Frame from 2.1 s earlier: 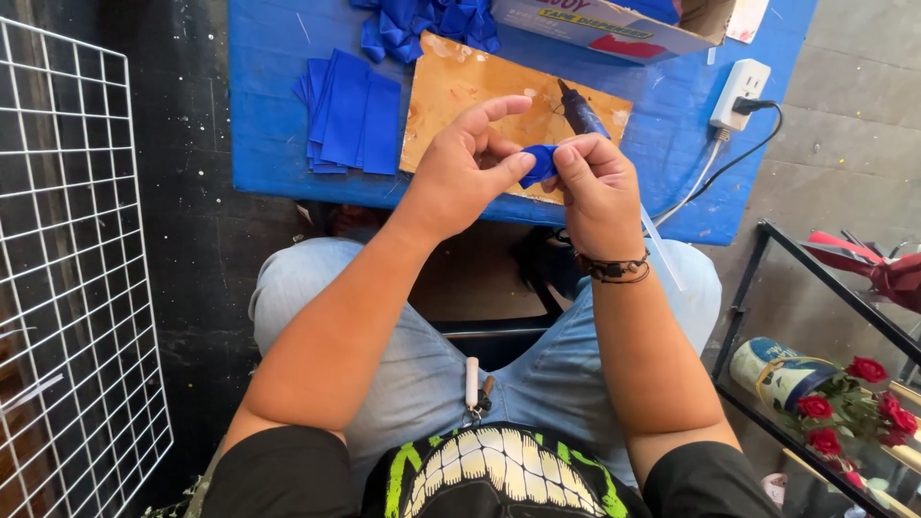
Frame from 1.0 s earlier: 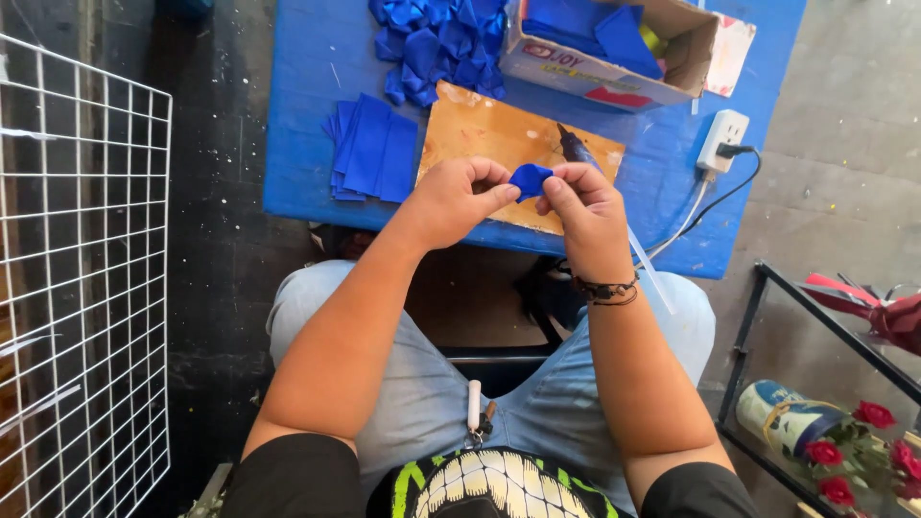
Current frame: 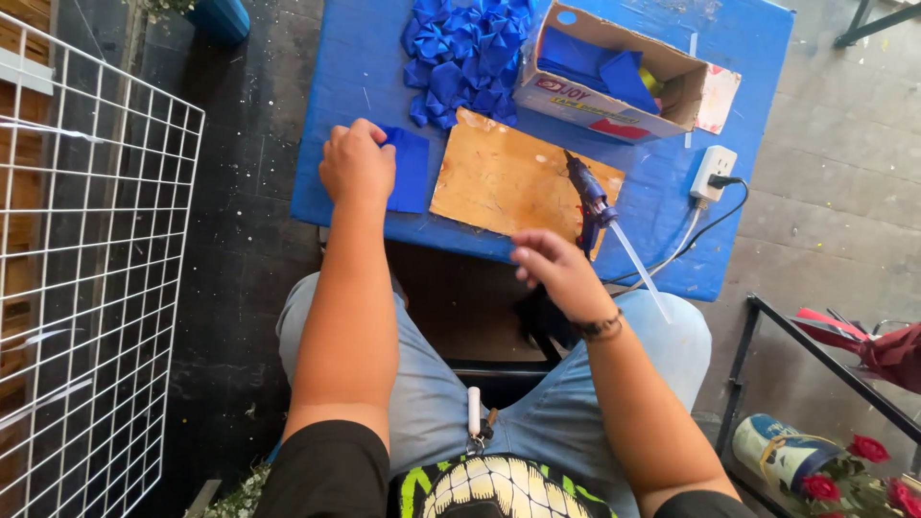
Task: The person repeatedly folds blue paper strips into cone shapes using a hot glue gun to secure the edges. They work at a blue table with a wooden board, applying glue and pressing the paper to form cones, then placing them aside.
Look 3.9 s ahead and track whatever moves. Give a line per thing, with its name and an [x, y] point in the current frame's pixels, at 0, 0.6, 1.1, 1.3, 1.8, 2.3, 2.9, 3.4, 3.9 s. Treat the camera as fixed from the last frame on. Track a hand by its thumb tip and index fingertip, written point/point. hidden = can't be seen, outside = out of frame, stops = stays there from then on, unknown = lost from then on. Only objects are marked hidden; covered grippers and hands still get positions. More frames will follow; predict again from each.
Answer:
blue ribbon strip: [409, 168] [440, 148] [507, 180] [507, 180] [500, 188] stops
dark blue hot glue gun: [590, 193] [590, 193] [590, 193] [605, 194] [584, 197] [554, 196] [554, 195] [552, 208] [550, 222]
left hand: [388, 150]/[377, 142] [427, 126]/[419, 117] [486, 173]/[482, 169] [460, 159]/[455, 126] [492, 206]/[498, 162] stops
right hand: [518, 253]/[516, 238] [594, 271]/[597, 259] [590, 250]/[605, 239] [573, 239]/[604, 211] [569, 216]/[579, 220] [541, 215]/[556, 227] [538, 212]/[557, 233] [539, 226]/[557, 241] [539, 241]/[557, 243]

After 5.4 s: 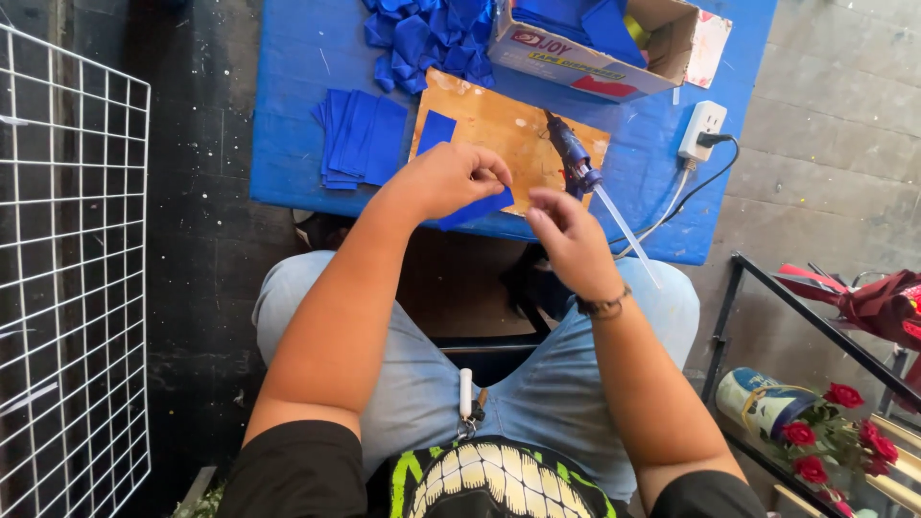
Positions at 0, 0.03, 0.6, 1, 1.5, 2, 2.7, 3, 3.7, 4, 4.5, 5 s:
blue ribbon strip: [476, 209] [478, 208] [479, 174] [473, 176] [474, 175] [484, 180] [485, 178] [485, 178] [504, 179] [508, 154] [521, 155] [527, 155]
left hand: [498, 188]/[506, 187] [499, 188]/[506, 188] [467, 158]/[489, 162] [461, 156]/[491, 160] [465, 158]/[489, 160] [493, 174]/[500, 171] [490, 169]/[499, 165] [489, 171]/[501, 165] [498, 166]/[499, 159] [497, 150]/[496, 152] [513, 154]/[509, 117] [518, 162]/[520, 111]
right hand: [528, 215]/[527, 195] [522, 209]/[521, 191] [516, 174]/[511, 169] [511, 185]/[503, 174] [507, 185]/[502, 179] [508, 186]/[500, 178] [524, 195]/[510, 172] [518, 199]/[508, 180] [530, 214]/[533, 183] [527, 215]/[530, 185] [522, 198]/[528, 189] [537, 190]/[539, 185]

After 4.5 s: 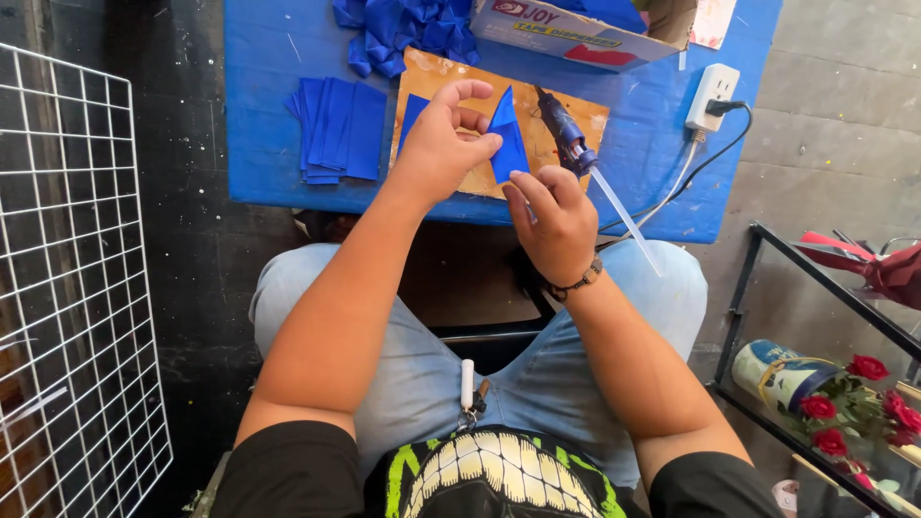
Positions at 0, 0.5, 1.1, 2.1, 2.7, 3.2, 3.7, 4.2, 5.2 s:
blue ribbon strip: [507, 140] [512, 139] [514, 133] [517, 130] [511, 127] [528, 130] [537, 137] [531, 147] [522, 158]
left hand: [498, 139]/[492, 98] [502, 148]/[502, 91] [509, 145]/[505, 88] [527, 157]/[518, 91] [520, 152]/[511, 95] [525, 154]/[515, 100] [530, 162]/[525, 105] [522, 170]/[526, 119] [527, 178]/[533, 175]
right hand: [510, 185]/[515, 176] [524, 178]/[526, 172] [532, 160]/[534, 164] [533, 166]/[534, 178] [532, 173]/[528, 165] [541, 165]/[547, 166] [540, 163]/[543, 162] [544, 168]/[546, 149] [552, 159]/[537, 154]

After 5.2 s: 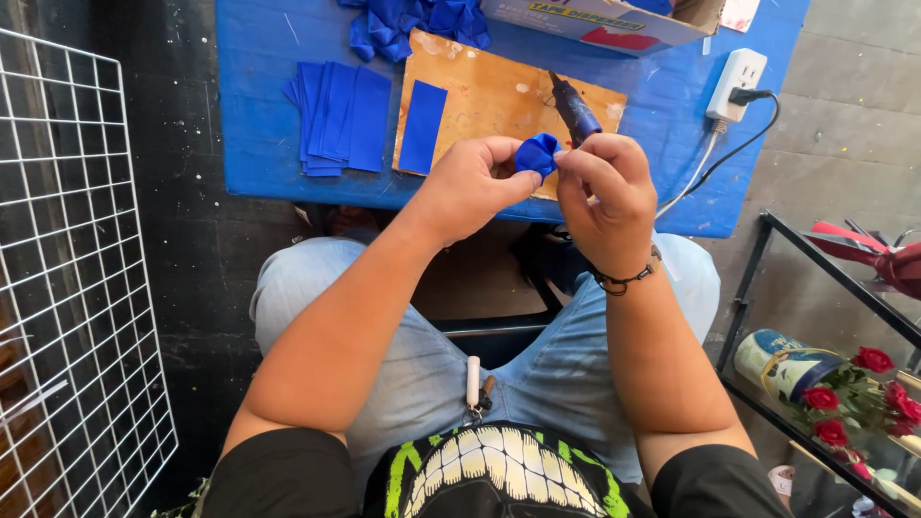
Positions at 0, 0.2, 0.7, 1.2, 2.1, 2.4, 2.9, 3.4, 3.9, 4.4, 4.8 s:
blue ribbon strip: [537, 154] [536, 151] [532, 160] [542, 151] [552, 163] [546, 166] [539, 159] [527, 130] [446, 112] hidden hidden
blue ribbon strip: [422, 127] [422, 127] [422, 127] [422, 127] [422, 127] [422, 127] [422, 127] [422, 127] [422, 127] [430, 125] [445, 108]
left hand: [543, 176]/[548, 171] [538, 174]/[546, 167] [526, 177]/[537, 172] [537, 174]/[534, 177] [544, 161]/[546, 164] [541, 164]/[542, 166] [537, 149]/[539, 145] [459, 101]/[455, 70] [374, 71]/[367, 54] [417, 137]/[422, 104] [448, 135]/[438, 85]
right hand: [569, 155]/[554, 151] [570, 165]/[551, 156] [562, 170]/[555, 157] [560, 164]/[557, 158] [577, 149]/[573, 164] [568, 148]/[568, 161] [558, 156]/[559, 163] [543, 135]/[545, 139] [467, 113]/[457, 113] [503, 226]/[498, 208] [577, 217]/[602, 212]

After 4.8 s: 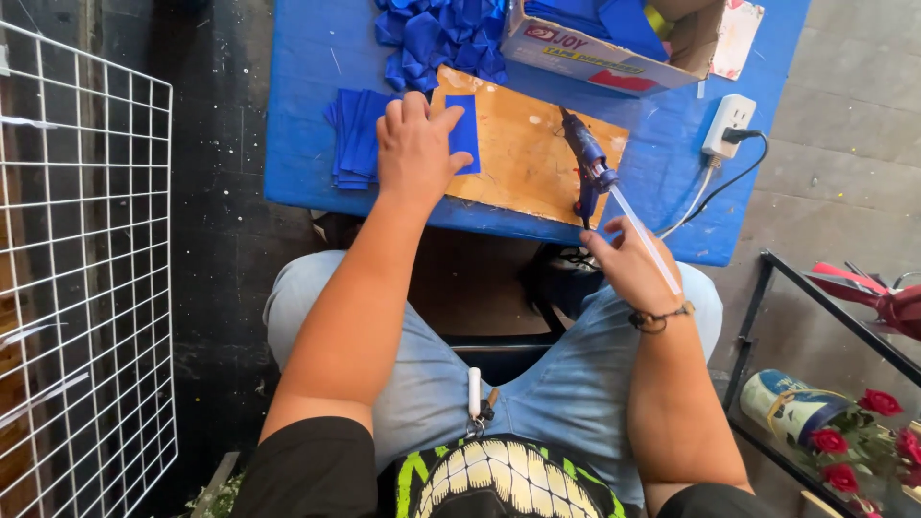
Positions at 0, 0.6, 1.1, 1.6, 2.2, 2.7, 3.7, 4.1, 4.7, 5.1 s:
blue ribbon strip: [462, 135] [489, 151] [487, 151] [489, 150] [489, 150] [489, 151] [487, 152] [494, 150] [482, 198] [489, 172]
dark blue hot glue gun: [589, 152] [571, 161] [536, 158] [537, 155] [540, 162] [543, 177] [611, 152] [595, 154] stops
left hand: [463, 160]/[457, 116] [484, 170]/[480, 132] [485, 172]/[481, 131] [487, 169]/[483, 125] [489, 167]/[482, 122] [488, 167]/[483, 121] [470, 129]/[470, 103] [486, 129]/[486, 124] [504, 177]/[520, 162] [484, 149]/[497, 158]
right hand: [579, 237]/[603, 235] [567, 184]/[569, 175] [532, 176]/[545, 175] [535, 177]/[549, 181] [534, 181]/[551, 195] [538, 197]/[550, 190] [594, 167]/[615, 169] [576, 203]/[607, 178] [519, 180]/[514, 168] [523, 163]/[518, 160]

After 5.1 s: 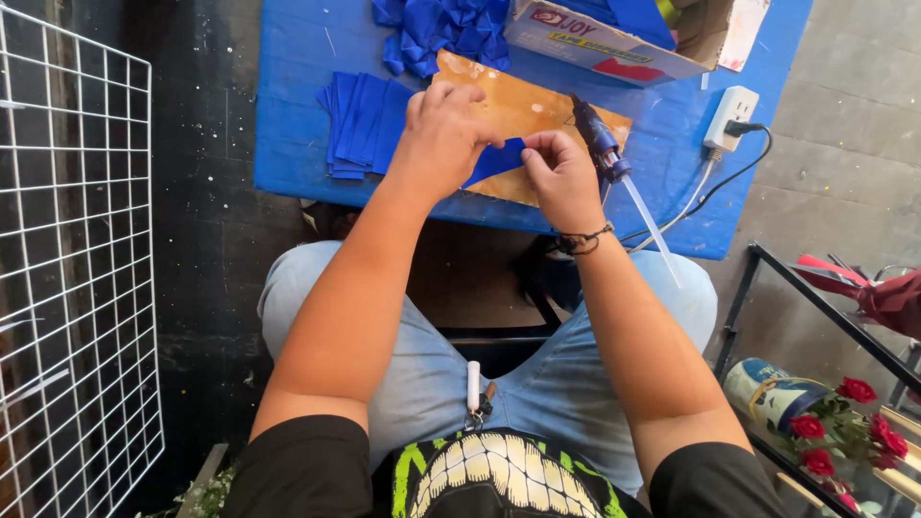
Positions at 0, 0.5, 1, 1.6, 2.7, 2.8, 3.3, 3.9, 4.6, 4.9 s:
blue ribbon strip: [494, 161] [488, 168] [487, 168] [498, 169] [510, 163] [514, 159] [538, 149] [545, 145] [546, 139] [548, 132]
left hand: [487, 137]/[500, 146] [478, 146]/[496, 151] [479, 146]/[494, 152] [495, 162]/[507, 157] [495, 153]/[503, 150] [500, 149]/[498, 148] [530, 149]/[526, 105] [542, 154]/[550, 85] [543, 152]/[552, 77] [552, 157]/[549, 75]
right hand: [527, 152]/[522, 149] [521, 171]/[514, 166] [521, 171]/[514, 166] [518, 177]/[513, 169] [505, 255]/[501, 240] [506, 254]/[505, 238] [534, 194]/[544, 183] [552, 173]/[556, 159] [553, 166]/[556, 168] [554, 168]/[560, 169]

